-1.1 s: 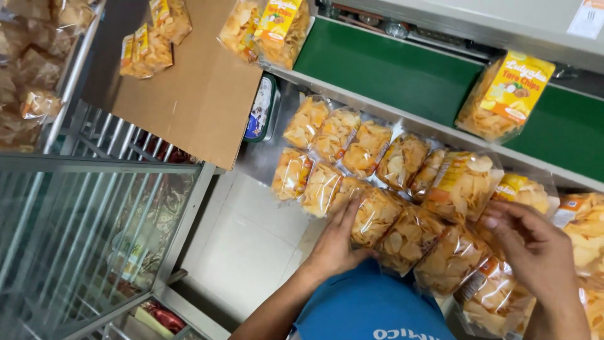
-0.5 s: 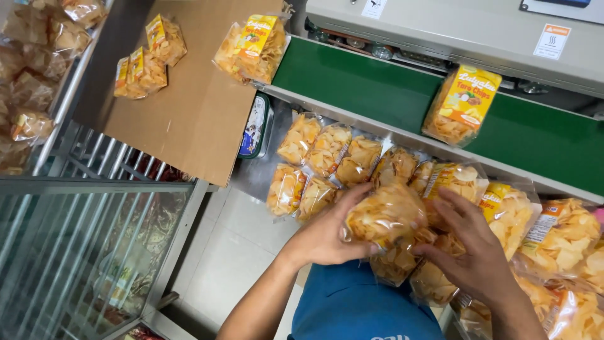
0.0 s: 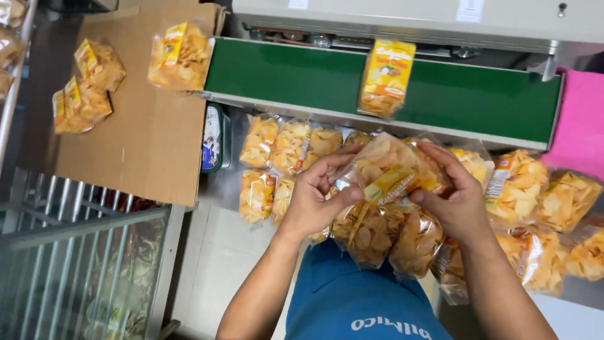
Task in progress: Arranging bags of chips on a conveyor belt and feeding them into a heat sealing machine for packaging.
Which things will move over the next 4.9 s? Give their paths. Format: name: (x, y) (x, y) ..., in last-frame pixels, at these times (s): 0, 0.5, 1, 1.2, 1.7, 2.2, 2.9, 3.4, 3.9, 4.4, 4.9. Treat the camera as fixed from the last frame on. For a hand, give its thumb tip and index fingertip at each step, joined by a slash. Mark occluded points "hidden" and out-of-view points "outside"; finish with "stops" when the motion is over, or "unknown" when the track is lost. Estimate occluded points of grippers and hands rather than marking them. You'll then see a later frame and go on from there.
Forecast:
yellow-labelled bag of taro chips: (389, 173) (484, 166) (509, 155) (526, 146) (544, 123) (541, 111) (524, 97) (507, 101) (516, 73) (504, 64) (428, 75)
yellow-labelled bag of taro chips: (387, 78) (387, 78) (387, 78) (377, 59) (372, 49) (352, 47) (328, 52) (245, 54) stops
left hand: (361, 191)/(356, 156) (413, 164)/(414, 161) (374, 102)/(326, 68) (371, 102)/(318, 66) (356, 89)/(301, 56) (335, 80)/(280, 50) (317, 86)/(263, 56) (445, 132)/(422, 90) (466, 118)/(452, 88) (448, 125)/(428, 95) (314, 177)/(306, 159)
right hand: (407, 198)/(422, 149) (415, 167)/(419, 156) (529, 122)/(522, 125) (571, 113)/(563, 122) (590, 99)/(582, 112) (575, 84)/(566, 94) (554, 72)/(546, 83) (524, 81)/(525, 88) (510, 63)/(511, 71) (505, 70)/(514, 67) (518, 174)/(515, 167)

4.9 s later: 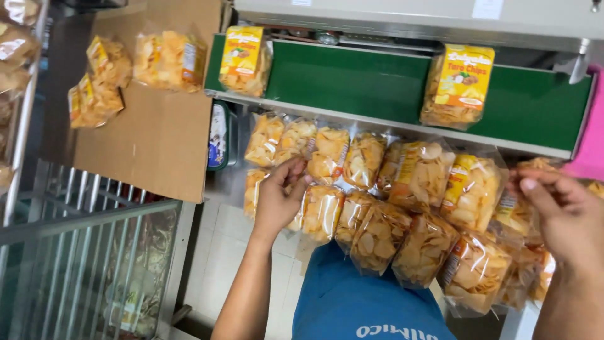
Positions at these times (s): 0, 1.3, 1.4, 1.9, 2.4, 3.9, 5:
yellow-labelled bag of taro chips: (458, 86) (458, 86) (458, 86) (458, 86) (458, 86) (320, 62) (296, 63)
yellow-labelled bag of taro chips: (420, 174) (420, 174) (420, 174) (426, 182) (427, 173) (496, 195) (480, 172)
left hand: (309, 177)/(303, 159) (382, 157)/(367, 122) (413, 184)/(392, 143) (414, 202)/(406, 146) (383, 185)/(407, 139) (336, 87)/(282, 44) (335, 97)/(280, 55)
right hand: (525, 180)/(523, 172) (464, 206)/(469, 195) (453, 206)/(462, 190) (480, 181)/(482, 162) (509, 180)/(476, 152) (536, 195)/(548, 199) (512, 169)/(521, 167)

